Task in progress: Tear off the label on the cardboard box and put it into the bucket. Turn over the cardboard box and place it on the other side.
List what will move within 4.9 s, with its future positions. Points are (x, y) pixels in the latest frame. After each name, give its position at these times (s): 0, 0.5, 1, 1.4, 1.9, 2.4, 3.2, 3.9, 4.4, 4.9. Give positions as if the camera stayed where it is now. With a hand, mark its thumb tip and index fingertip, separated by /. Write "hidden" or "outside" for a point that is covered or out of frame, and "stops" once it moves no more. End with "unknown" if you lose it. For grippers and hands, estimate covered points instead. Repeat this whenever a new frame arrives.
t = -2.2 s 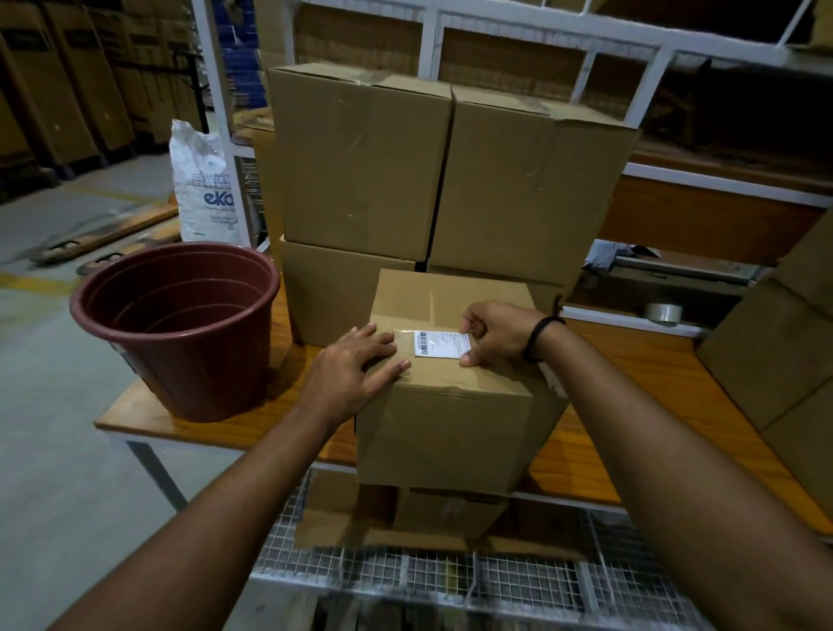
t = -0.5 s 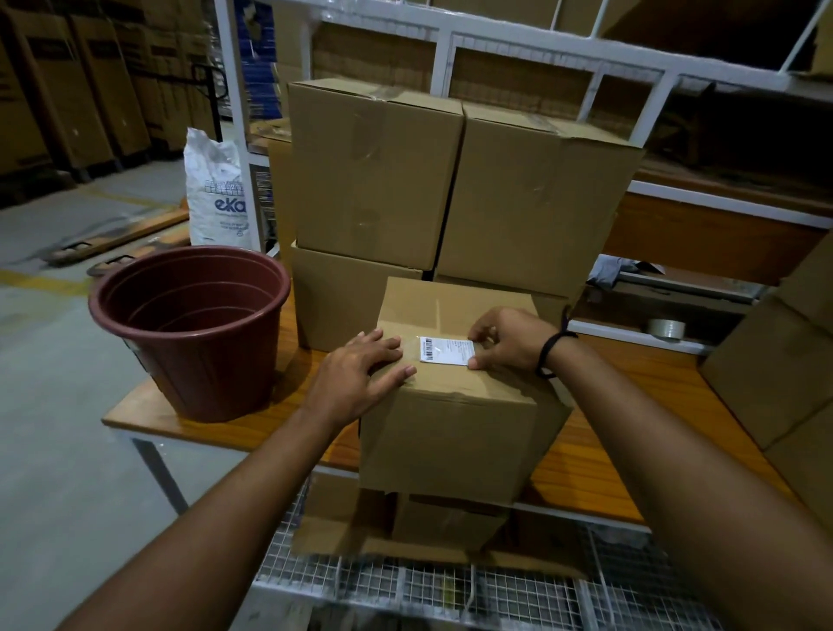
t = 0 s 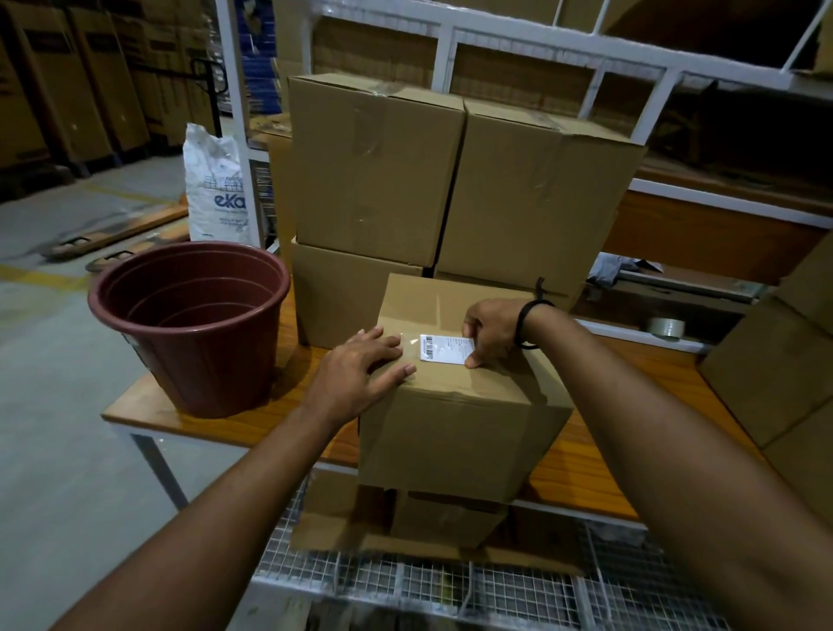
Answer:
white barcode label: (446, 349) (446, 349) (444, 351) (447, 350) (486, 330) (508, 300) (324, 280) (213, 303) hidden hidden
left hand: (410, 365)/(401, 346) (410, 365)/(403, 344) (410, 366)/(404, 347) (413, 367)/(406, 346) (410, 369)/(402, 343) (433, 332)/(422, 332) (310, 291)/(311, 285) (176, 318)/(180, 329) (307, 324)/(312, 309) (412, 352)/(405, 314)
right hand: (465, 364)/(467, 344) (464, 367)/(448, 333) (429, 363)/(427, 336) (440, 366)/(446, 336) (468, 337)/(475, 326) (491, 301)/(495, 289) (381, 287)/(365, 238) (213, 295)/(226, 285) (333, 262)/(346, 257) (443, 362)/(442, 335)

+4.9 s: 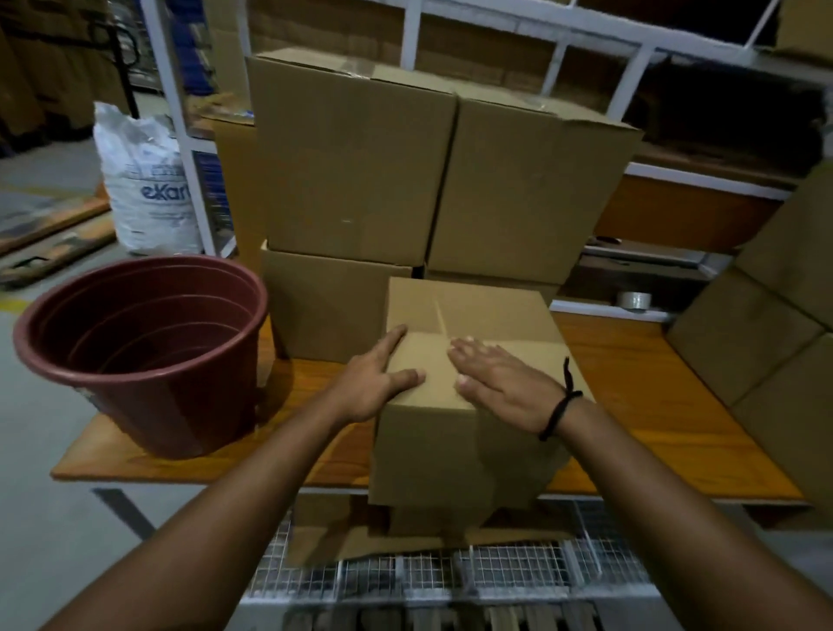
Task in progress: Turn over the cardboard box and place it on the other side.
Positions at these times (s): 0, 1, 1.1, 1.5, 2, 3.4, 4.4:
plain cardboard box: (471, 394) (471, 394) (471, 394) (471, 394) (470, 396) (487, 389) (473, 395)
left hand: (424, 370)/(406, 324) (419, 365)/(403, 320) (419, 366)/(403, 321) (425, 370)/(407, 326) (425, 371)/(410, 326) (542, 431)/(510, 319) (419, 387)/(416, 343)
right hand: (460, 377)/(451, 345) (455, 352)/(457, 332) (454, 378)/(441, 348) (480, 381)/(463, 355) (511, 355)/(500, 331) (543, 421)/(543, 314) (575, 379)/(566, 368)

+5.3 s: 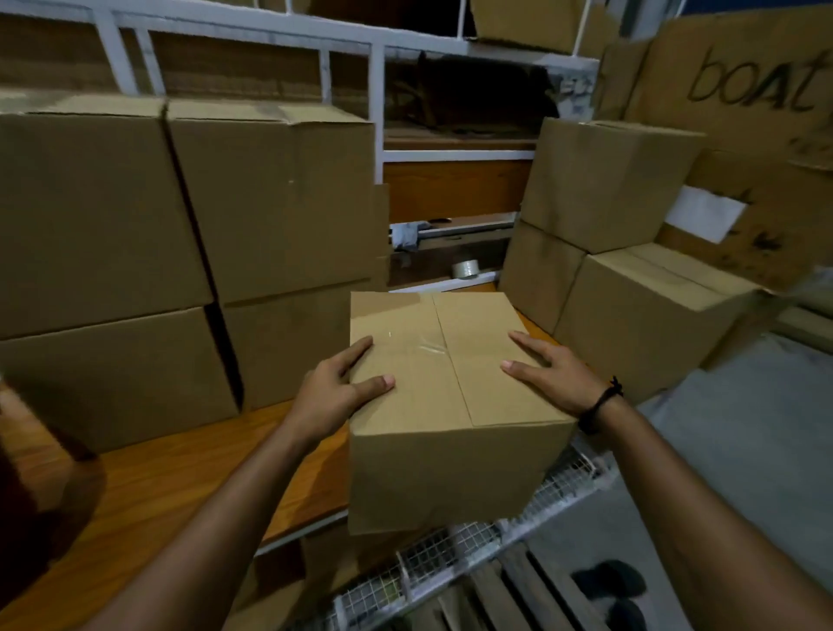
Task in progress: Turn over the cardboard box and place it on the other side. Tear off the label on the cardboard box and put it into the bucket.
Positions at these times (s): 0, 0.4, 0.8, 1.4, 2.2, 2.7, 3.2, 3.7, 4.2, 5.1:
plain cardboard box: (449, 410) (597, 323) (704, 248) (710, 247) (712, 233) (699, 229) (700, 228) (614, 239) stops
plain cardboard box: (280, 202) (280, 202) (280, 202) (280, 202) (280, 202) (280, 202) (280, 202) (280, 202) (278, 206) (386, 183)
left hand: (392, 375)/(369, 331) (560, 253)/(537, 234) (674, 194)/(672, 159) (704, 180)/(701, 149) (799, 230)/(730, 168) (774, 233)/(729, 170) (759, 238)/(722, 181) (531, 245)/(504, 201) (264, 189)/(232, 105) (374, 180)/(352, 111)
right hand: (503, 363)/(509, 329) (689, 269)/(680, 242) (820, 172)/(799, 151) (816, 149)/(797, 151) (832, 187)/(807, 156) (808, 190)/(792, 149) (810, 167)/(791, 137) (571, 215)/(552, 195) (344, 169)/(365, 102) (458, 176)/(479, 118)

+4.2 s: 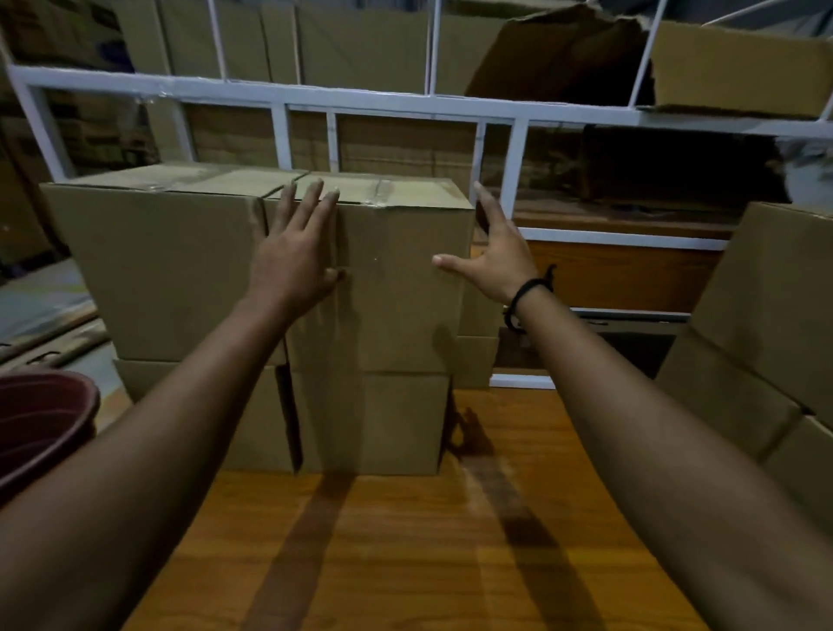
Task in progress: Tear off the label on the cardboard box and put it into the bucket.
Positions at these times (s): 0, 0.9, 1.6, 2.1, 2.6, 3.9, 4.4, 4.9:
plain cardboard box: (377, 276) (489, 272) (560, 423) (406, 514) (360, 502) (358, 521) (365, 522) (370, 537)
left hand: (347, 267)/(329, 185) (449, 280)/(434, 201) (546, 537)/(529, 441) outside/(326, 540) (285, 593)/(278, 517) (257, 483)/(252, 432) (202, 559)/(232, 479) (290, 605)/(263, 507)
right hand: (431, 257)/(476, 184) (566, 290)/(615, 215) (782, 604)/(814, 463) (532, 625)/(555, 504) (416, 594)/(446, 507) (422, 503)/(438, 456) (433, 492)/(445, 450) (407, 605)/(408, 503)

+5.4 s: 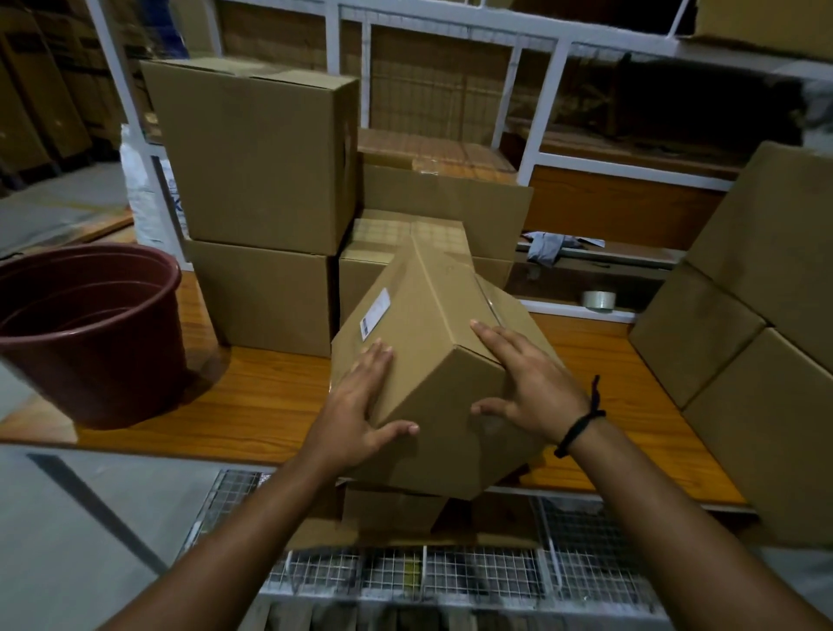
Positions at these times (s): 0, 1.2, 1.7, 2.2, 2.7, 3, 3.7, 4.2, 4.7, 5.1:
plain cardboard box: (436, 371) (423, 378) (421, 382) stops
left hand: (420, 424)/(385, 337) (397, 401)/(389, 339) (395, 345)/(386, 311) (404, 325)/(395, 296) stops
right hand: (469, 407)/(474, 314) (501, 419)/(512, 367) (463, 363)/(466, 334) (443, 314)/(452, 287) (443, 319)/(447, 294) (443, 320)/(445, 291) (440, 322)/(403, 291) (440, 321)/(409, 295) (445, 324)/(442, 294) (446, 326)/(446, 296)

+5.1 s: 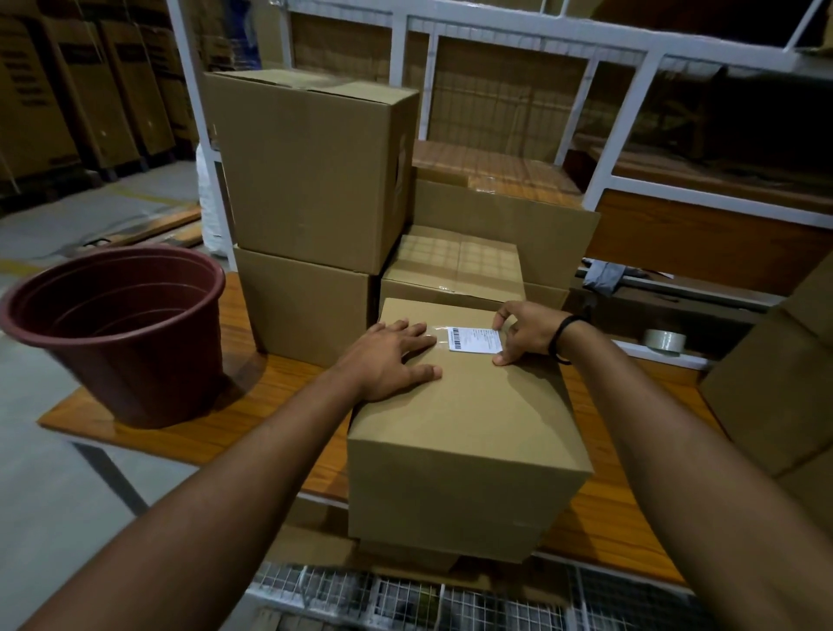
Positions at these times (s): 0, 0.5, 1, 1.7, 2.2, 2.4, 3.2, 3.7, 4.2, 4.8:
white barcode label: (474, 340) (474, 340) (474, 340) (478, 341) (476, 341) (477, 341) (596, 287) (482, 319) (298, 284) (123, 292)
left hand: (439, 365)/(436, 329) (441, 367)/(436, 331) (441, 369)/(437, 334) (442, 366)/(439, 331) (440, 367)/(438, 331) (440, 367)/(438, 331) (443, 368)/(427, 327) (441, 311)/(441, 311) (300, 287)/(305, 283) (111, 344)/(109, 341)
right hand: (491, 364)/(493, 330) (492, 365)/(499, 332) (492, 367)/(497, 329) (494, 368)/(498, 332) (490, 356)/(490, 319) (486, 348)/(485, 327) (559, 308)/(563, 291) (452, 344)/(449, 320) (337, 293)/(322, 278) (152, 288)/(163, 284)

